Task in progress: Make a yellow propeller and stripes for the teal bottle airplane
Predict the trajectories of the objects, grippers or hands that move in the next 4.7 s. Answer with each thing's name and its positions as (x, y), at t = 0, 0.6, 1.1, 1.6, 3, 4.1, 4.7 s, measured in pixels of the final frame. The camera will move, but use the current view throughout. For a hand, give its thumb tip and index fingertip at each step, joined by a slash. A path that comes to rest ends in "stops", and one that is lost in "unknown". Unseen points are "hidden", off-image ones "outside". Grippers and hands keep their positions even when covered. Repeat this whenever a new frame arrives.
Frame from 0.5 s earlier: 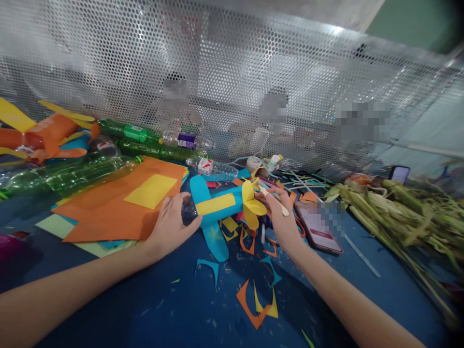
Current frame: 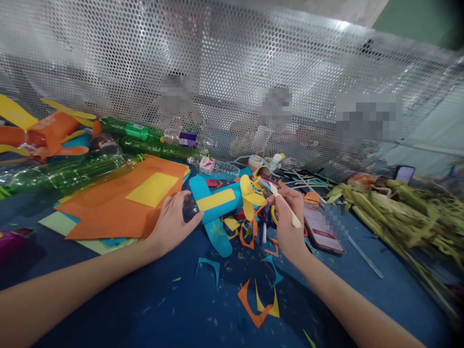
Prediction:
teal bottle airplane with yellow propeller: (220, 201) (223, 209) stops
cream marker pen: (286, 206) (274, 233) (257, 233) (244, 246) (283, 245) (295, 265) (295, 265)
left hand: (199, 212)/(193, 197) (203, 218)/(198, 200) (201, 237)/(213, 231) (212, 247)/(219, 232) (208, 258)/(222, 237) (212, 257)/(223, 246) (214, 257)/(223, 247)
right hand: (278, 197)/(278, 196) (258, 217)/(259, 218) (254, 225)/(254, 229) (236, 237)/(248, 243) (292, 273)/(276, 265) unknown

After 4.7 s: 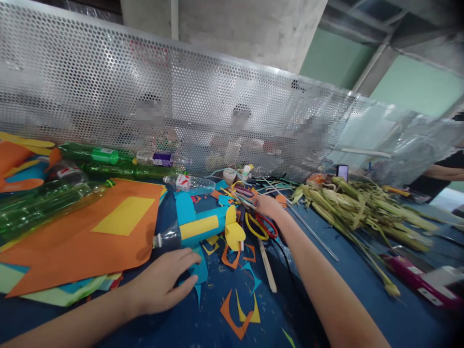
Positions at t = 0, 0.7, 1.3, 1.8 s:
pink marker pen: hidden hidden (245, 194) (248, 179)
right hand: (254, 208)/(255, 203) (248, 198)/(249, 194) (246, 195)/(248, 191) (260, 176)/(258, 179)

